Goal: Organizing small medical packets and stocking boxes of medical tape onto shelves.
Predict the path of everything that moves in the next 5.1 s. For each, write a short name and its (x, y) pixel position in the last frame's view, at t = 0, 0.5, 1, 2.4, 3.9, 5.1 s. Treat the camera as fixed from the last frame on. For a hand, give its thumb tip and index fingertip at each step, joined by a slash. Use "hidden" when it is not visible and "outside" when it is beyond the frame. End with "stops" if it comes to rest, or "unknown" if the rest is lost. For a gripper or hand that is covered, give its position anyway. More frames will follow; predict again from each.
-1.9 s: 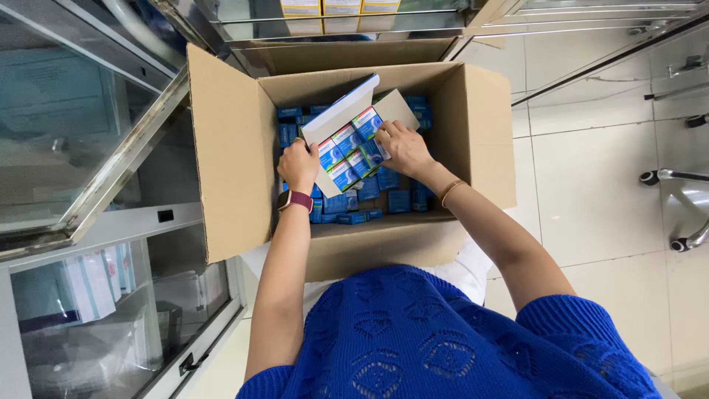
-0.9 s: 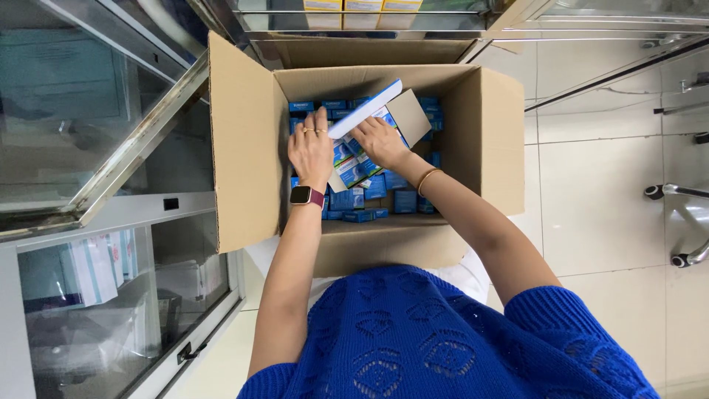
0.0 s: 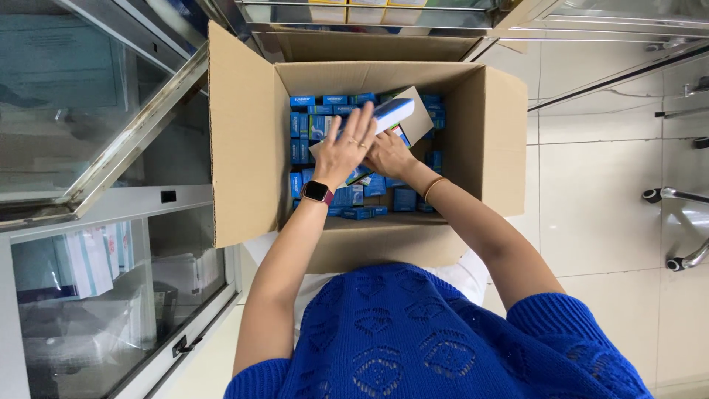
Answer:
left hand: (361, 134)/(374, 114) (370, 144)/(383, 126) (370, 144)/(384, 126) (315, 121)/(319, 96) (335, 149)/(333, 121) (333, 135)/(331, 129)
right hand: (363, 161)/(360, 147) (417, 184)/(422, 159) (420, 168)/(422, 156) (359, 149)/(359, 134) (392, 137)/(395, 108) (413, 169)/(413, 157)

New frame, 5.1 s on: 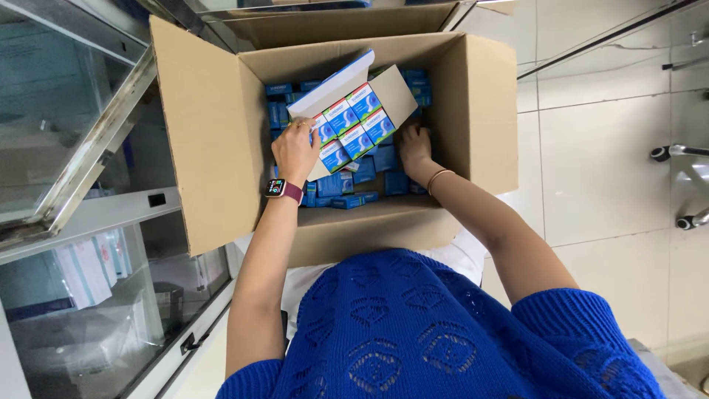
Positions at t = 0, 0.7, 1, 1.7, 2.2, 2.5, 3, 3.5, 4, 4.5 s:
small blue tape packet: hidden (393, 155) (368, 128) (350, 145) stops
right hand: (407, 154)/(406, 142) (403, 159)/(393, 140) (379, 136)/(377, 125) (357, 163)/(346, 131) (349, 169)/(326, 141) (350, 169)/(328, 140) (345, 168)/(335, 148) (351, 167)/(327, 142) (345, 160)/(336, 143) (338, 156)/(339, 147)

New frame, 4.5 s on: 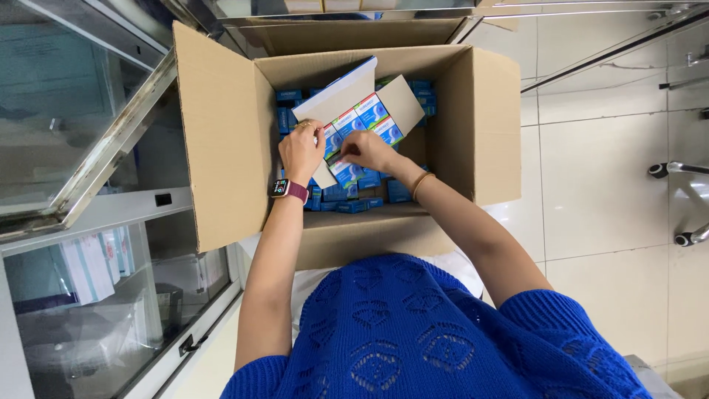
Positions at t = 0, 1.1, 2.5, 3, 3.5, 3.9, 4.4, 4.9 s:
left hand: (321, 128)/(320, 128) (309, 124)/(306, 118) (346, 150)/(340, 122) (349, 168)/(350, 131) (341, 180)/(348, 129) (339, 178)/(346, 133) stops
right hand: (344, 162)/(344, 154) (422, 96)/(428, 91) (382, 171)/(377, 164) (387, 180)/(378, 163) (391, 192)/(376, 160) stops

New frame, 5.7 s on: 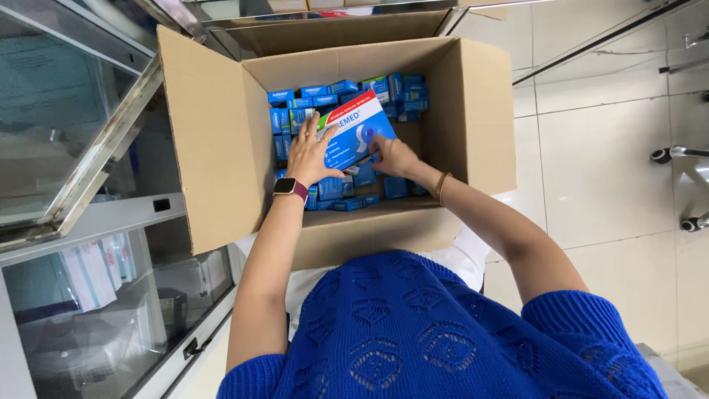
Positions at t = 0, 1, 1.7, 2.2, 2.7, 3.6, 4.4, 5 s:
blue Suremed tape box: (354, 133) (357, 132) (357, 134) (355, 133) (353, 134) (353, 121) outside outside
left hand: (341, 179)/(338, 126) (345, 178)/(341, 123) (345, 179)/(339, 123) (344, 179)/(339, 124) (340, 183)/(338, 125) (306, 118)/(284, 93) (318, 118)/(309, 105) (322, 129)/(314, 115)
right hand: (375, 164)/(374, 150) (378, 155)/(382, 157) (371, 162)/(377, 160) (373, 165)/(379, 151) (368, 162)/(363, 148) (395, 158)/(357, 75) outside outside

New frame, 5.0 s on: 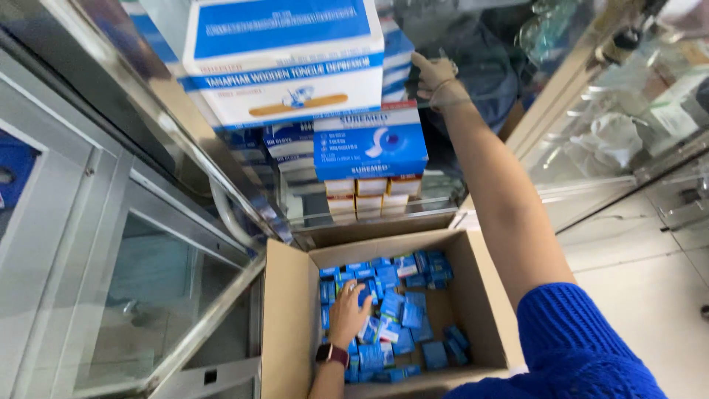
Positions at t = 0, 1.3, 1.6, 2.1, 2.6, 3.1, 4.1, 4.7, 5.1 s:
blue Suremed tape box: (397, 61) (426, 71) (405, 128) (392, 296) (379, 294) (376, 290) (366, 305) stops
left hand: (370, 298)/(362, 286) (374, 299)/(369, 288) (371, 298)/(366, 288) (333, 274)/(342, 277) (351, 296)/(340, 290) (331, 283)/(329, 282) (340, 303)/(339, 290) (330, 310)/(331, 281) (331, 307)/(331, 278)
right hand: (411, 55)/(414, 65) (458, 80)/(471, 57) (476, 126)/(458, 118) (430, 297)/(423, 278) (410, 299)/(423, 277) (428, 262)/(428, 248) (389, 303)/(387, 273) (414, 281)/(426, 281) (443, 318)/(444, 305)

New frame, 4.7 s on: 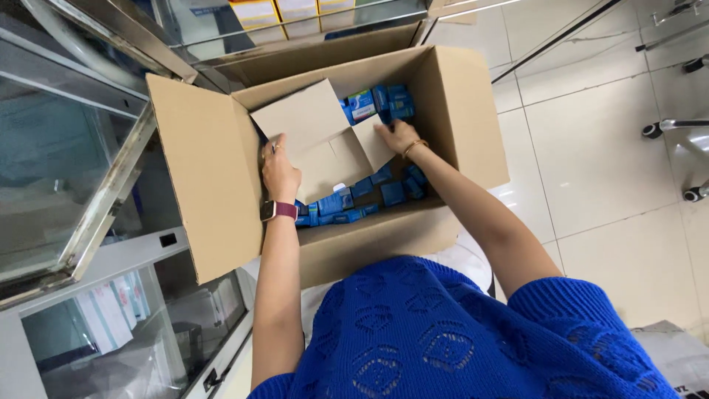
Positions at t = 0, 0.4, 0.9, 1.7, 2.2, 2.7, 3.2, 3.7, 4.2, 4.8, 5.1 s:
small blue tape packet: hidden hidden (391, 197) (339, 152) (323, 157) (319, 181) (310, 157) stops
small blue tape packet: hidden hidden (394, 179) (359, 173) (362, 167) (366, 161) (360, 159) (353, 156) (343, 163) (332, 142) (332, 142)
right hand: (377, 127)/(391, 126) (407, 162)/(409, 150) (393, 193)/(389, 173) (344, 166)/(363, 153) (336, 159)/(335, 153) (338, 191)/(314, 160) (335, 162)/(336, 147) (356, 174)/(359, 146) (359, 167)/(347, 145) (361, 166)/(363, 159) (415, 147)/(414, 139)

